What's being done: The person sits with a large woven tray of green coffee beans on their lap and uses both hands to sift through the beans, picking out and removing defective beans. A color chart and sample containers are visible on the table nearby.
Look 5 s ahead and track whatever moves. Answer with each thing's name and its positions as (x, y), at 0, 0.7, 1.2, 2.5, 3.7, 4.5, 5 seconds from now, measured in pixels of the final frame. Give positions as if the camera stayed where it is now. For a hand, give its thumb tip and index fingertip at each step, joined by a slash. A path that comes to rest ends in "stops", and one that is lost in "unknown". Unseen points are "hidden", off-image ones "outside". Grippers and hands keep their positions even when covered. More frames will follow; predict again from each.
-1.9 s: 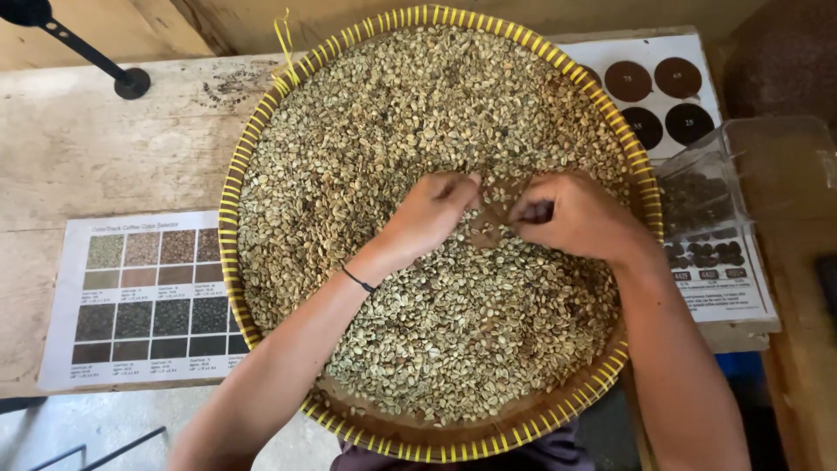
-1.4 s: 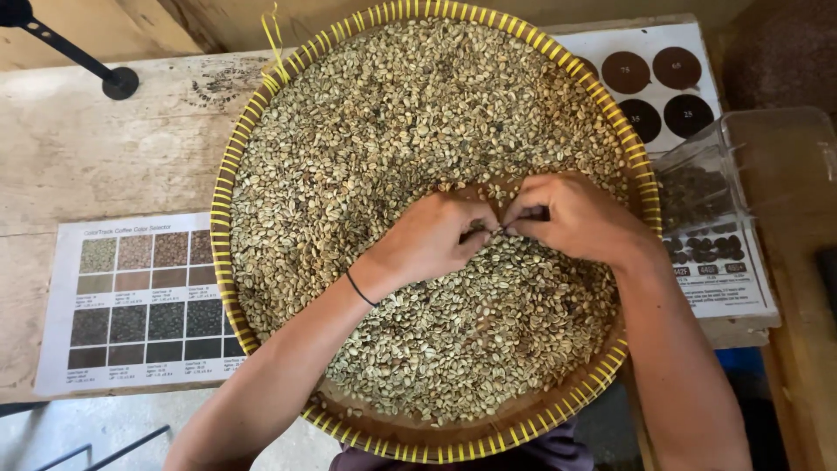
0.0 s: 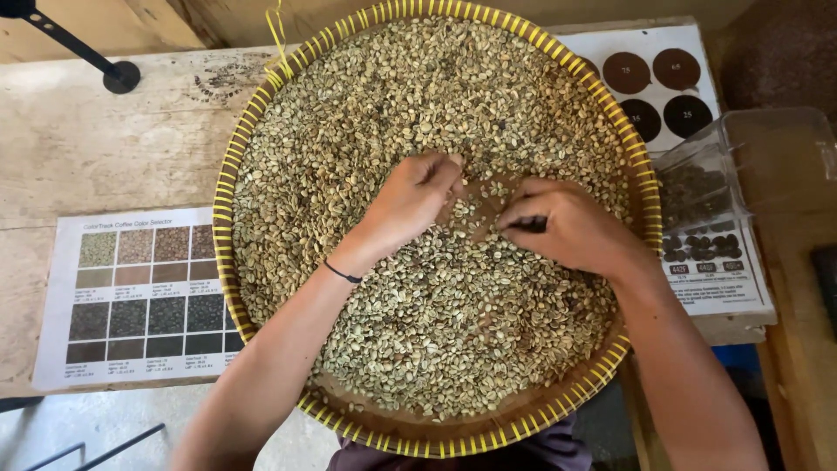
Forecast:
left hand: (451, 168)/(462, 199) (458, 168)/(472, 191) (429, 145)/(433, 172) (444, 188)/(447, 189) (438, 193)/(440, 195) (397, 123)/(415, 137) (415, 162)/(431, 157)
right hand: (508, 233)/(503, 228) (500, 230)/(504, 223) (496, 168)/(486, 170) (493, 159)/(476, 162) (463, 188)/(458, 183) (461, 187)/(450, 189) (459, 194)/(455, 190)

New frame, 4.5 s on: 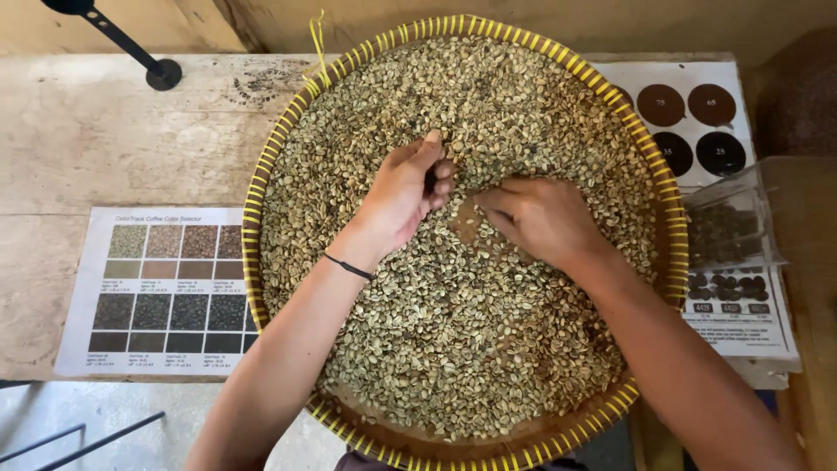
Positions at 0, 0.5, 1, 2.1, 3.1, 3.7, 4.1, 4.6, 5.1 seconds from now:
left hand: (436, 141)/(453, 156) (450, 180)/(465, 175) (460, 210)/(464, 202) (459, 211)/(459, 208) (442, 158)/(454, 169) (445, 203)/(454, 202) (447, 208)/(451, 204) (460, 211)/(456, 206) (460, 212)/(454, 211)
right hand: (493, 208)/(481, 208) (489, 214)/(485, 210) (508, 194)/(499, 192) (499, 205)/(493, 201) (500, 210)/(504, 199) (516, 192)/(500, 190) (495, 204)/(493, 200) (503, 212)/(498, 206) (502, 219)/(501, 209)

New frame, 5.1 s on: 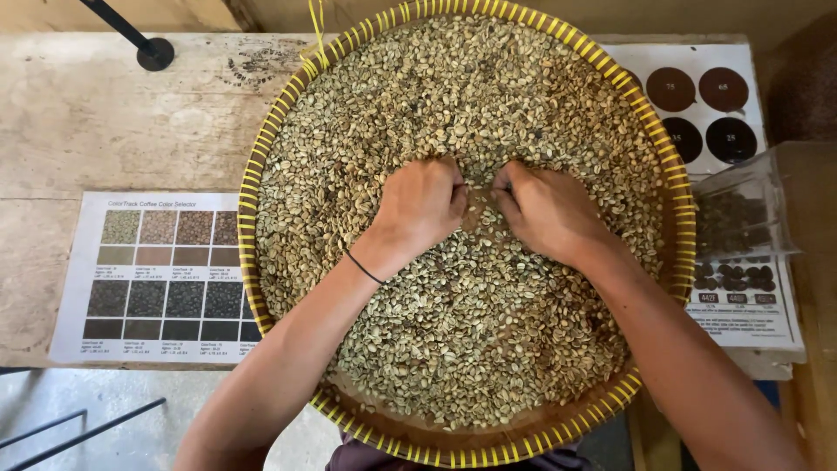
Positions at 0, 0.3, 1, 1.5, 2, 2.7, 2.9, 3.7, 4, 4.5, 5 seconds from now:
small handful of dark coffee beans: hidden hidden (436, 178) (449, 193) (453, 201) hidden hidden hidden hidden hidden hidden
left hand: (462, 199)/(456, 198) (459, 203)/(456, 203) (450, 152)/(460, 156) (465, 153)/(485, 178) (455, 159)/(465, 181) (425, 126)/(432, 170) (457, 152)/(457, 182) (440, 157)/(439, 156) (423, 148)/(427, 151) (436, 200)/(437, 194) (433, 204)/(445, 199)
right hand: (505, 207)/(504, 196) (507, 199)/(501, 193) (501, 197)/(498, 192) (495, 202)/(496, 196) (500, 178)/(490, 199) (543, 138)/(538, 129) (538, 147)/(537, 143) (509, 189)/(506, 186) (510, 191)/(511, 190) (513, 192)/(509, 186) (517, 192)/(509, 189)

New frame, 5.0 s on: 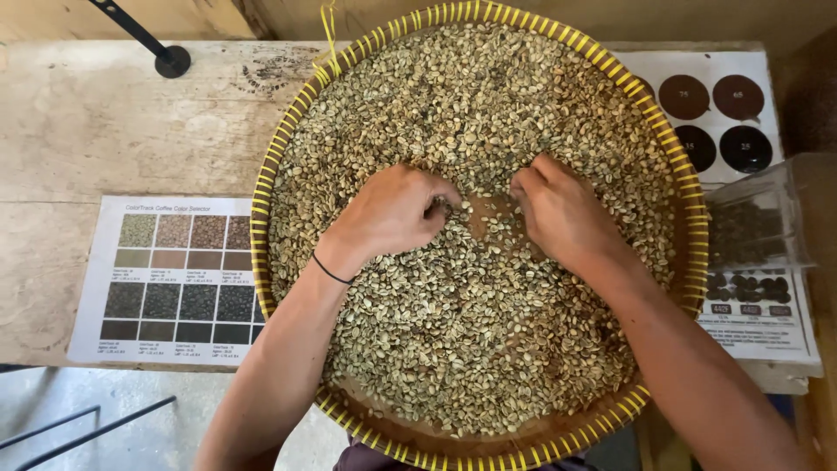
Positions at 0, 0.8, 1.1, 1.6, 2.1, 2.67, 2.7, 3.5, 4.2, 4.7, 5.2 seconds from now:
left hand: (442, 213)/(454, 208) (447, 232)/(454, 223) (434, 224)/(439, 215) (439, 213)/(448, 205) (444, 217)/(448, 205) (444, 225)/(450, 212) (445, 226)/(451, 210) (444, 223)/(446, 220) (439, 179)/(443, 185) (427, 159)/(439, 166) (420, 179)/(428, 182)
right hand: (526, 200)/(518, 197) (518, 172)/(510, 186) (479, 215)/(474, 222) (478, 224)/(468, 220) (483, 225)/(483, 224) (484, 218)/(479, 211) (482, 217)/(478, 211) (498, 212)/(486, 204) (475, 221)/(468, 221) (508, 198)/(493, 193) (447, 212)/(442, 212)

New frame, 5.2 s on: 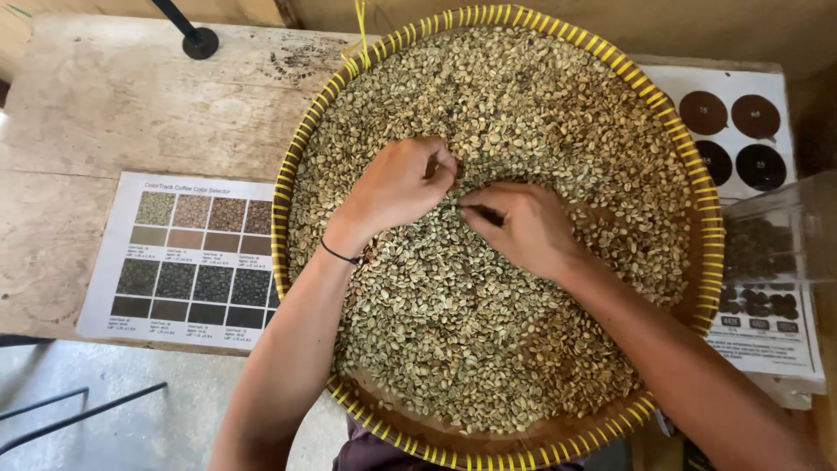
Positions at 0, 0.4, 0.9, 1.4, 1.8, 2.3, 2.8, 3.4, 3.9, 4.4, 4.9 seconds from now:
left hand: (447, 174)/(455, 178) (441, 203)/(449, 199) (448, 212)/(451, 208) (448, 151)/(459, 169) (445, 169)/(457, 178) (442, 169)/(454, 180) (461, 196)/(466, 191) (459, 210)/(466, 204) (469, 175)/(466, 177) (475, 195)/(483, 203) (483, 201)/(489, 204)
right hand: (471, 208)/(466, 208) (470, 209)/(465, 202) (514, 179)/(504, 182) (461, 226)/(447, 219) (484, 219)/(477, 211) (476, 209)/(463, 208) (523, 195)/(514, 181) (522, 202)/(511, 195) (529, 219)/(515, 221) stops

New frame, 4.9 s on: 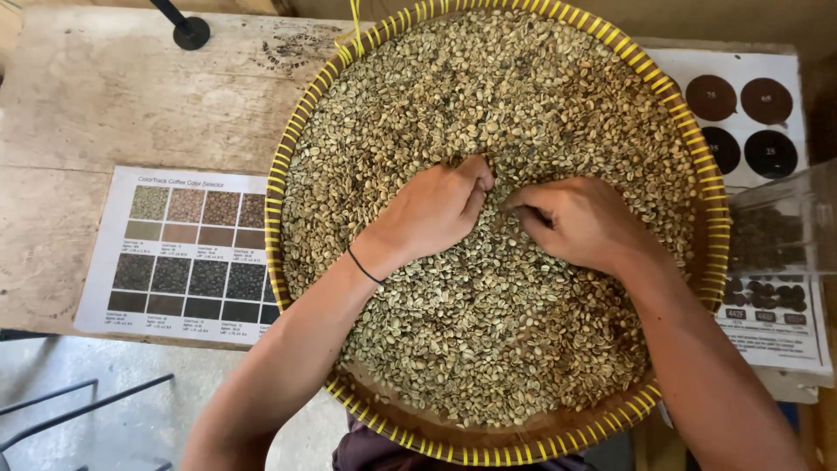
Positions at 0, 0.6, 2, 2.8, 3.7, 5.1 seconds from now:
left hand: (479, 192)/(486, 195) (479, 194)/(485, 191) (477, 206)/(475, 207) (491, 213)/(495, 209) (515, 233)/(521, 230) (485, 190)/(491, 192)
right hand: (523, 214)/(514, 212) (508, 221)/(511, 214) (533, 229)/(524, 221) (525, 215)/(518, 208) (548, 191)/(546, 178) (557, 191)/(550, 180)

